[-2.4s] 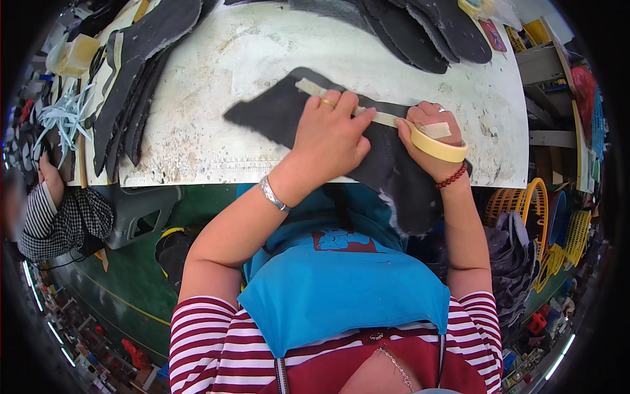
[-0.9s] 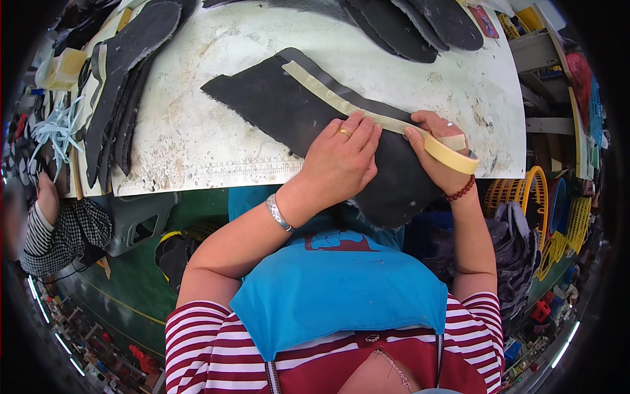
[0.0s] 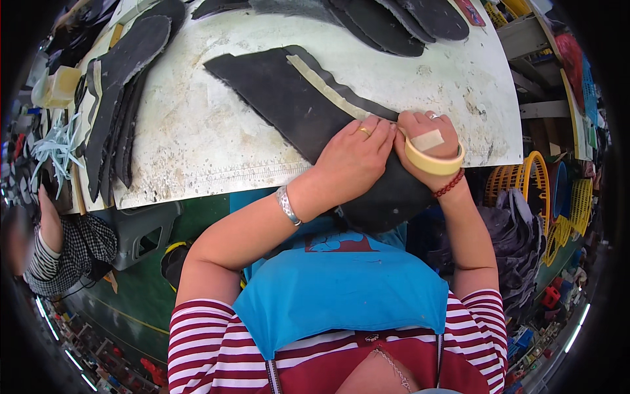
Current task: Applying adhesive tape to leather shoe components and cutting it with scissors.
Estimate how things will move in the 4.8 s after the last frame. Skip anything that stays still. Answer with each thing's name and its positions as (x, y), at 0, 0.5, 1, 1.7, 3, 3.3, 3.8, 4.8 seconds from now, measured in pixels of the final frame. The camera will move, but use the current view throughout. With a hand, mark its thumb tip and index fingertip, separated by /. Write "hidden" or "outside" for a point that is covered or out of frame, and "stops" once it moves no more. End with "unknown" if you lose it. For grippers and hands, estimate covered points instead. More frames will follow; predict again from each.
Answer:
roll of beige adhesive tape: (434, 158) (455, 164) (456, 149) (442, 161) (429, 156) (420, 153) (427, 188) (411, 151)
black leather shoe piece: (330, 126) (322, 118) (325, 124) (318, 148) (111, 70) stops
black leather shoe piece: (428, 8) (428, 8) (428, 8) (428, 8) (428, 8) outside (381, 25) (375, 137)
left hand: (378, 159)/(393, 129) (376, 163)/(391, 130) (381, 161)/(399, 133) (400, 133)/(387, 131) (133, 7)/outside outside (322, 48)/(353, 20) (332, 138)/(334, 141)
right hand: (401, 131)/(407, 130) (419, 142)/(429, 120) (417, 130)/(430, 134) (409, 135)/(413, 136) (395, 128)/(400, 125) (382, 130)/(387, 126) (387, 156)/(394, 155) (352, 140)/(374, 129)

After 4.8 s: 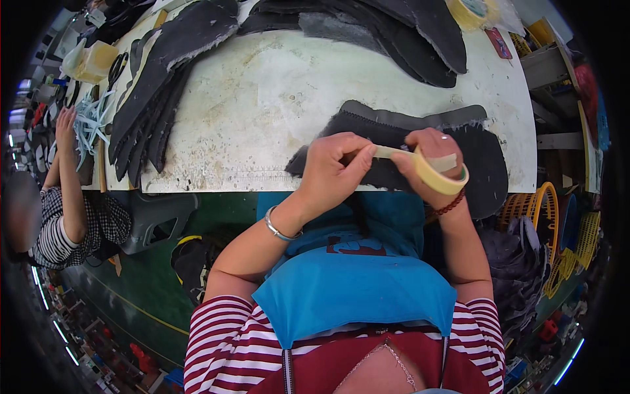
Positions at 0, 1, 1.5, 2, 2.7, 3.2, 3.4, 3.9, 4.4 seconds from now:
roll of beige adhesive tape: (440, 172) (427, 150) (451, 137) (459, 148) (442, 167) (473, 178) (471, 171) (461, 170) (467, 183)
black leather shoe piece: (408, 158) (408, 158) (408, 158) (409, 159) (387, 163) (380, 162) (381, 163) (377, 163) (374, 165)
left hand: (374, 153)/(373, 156) (351, 122)/(344, 120) (372, 159)/(376, 126) (375, 164)/(382, 130) (389, 172)/(399, 142) (391, 171)/(401, 145) (391, 171)/(403, 146) (411, 182)/(425, 157) (411, 187)/(418, 157)
right hand: (390, 157)/(409, 149) (396, 130)/(403, 130) (415, 126)/(419, 113) (424, 132)/(428, 117) (410, 150)/(416, 120) (440, 158)/(448, 152) (440, 151)/(445, 152) (432, 150)/(440, 153) (436, 160)/(443, 155)

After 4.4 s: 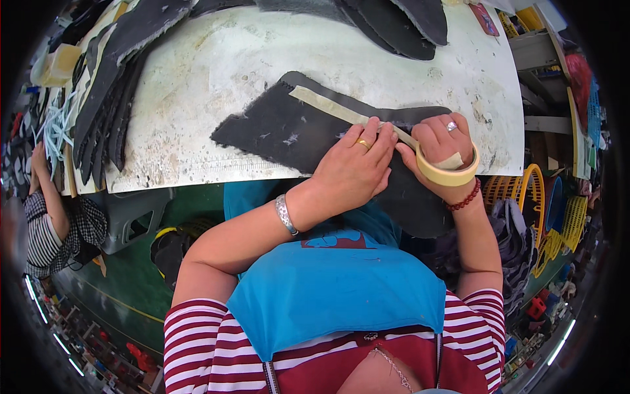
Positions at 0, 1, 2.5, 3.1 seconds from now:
roll of beige adhesive tape: (448, 165) (446, 148) (465, 167) (465, 185)
left hand: (384, 170)/(391, 137) (381, 147)/(399, 121) (400, 169)/(421, 139) (400, 167)/(413, 148)
right hand: (412, 140)/(420, 134) (414, 129)/(420, 127) (434, 137)/(442, 142) (432, 149)/(439, 154)

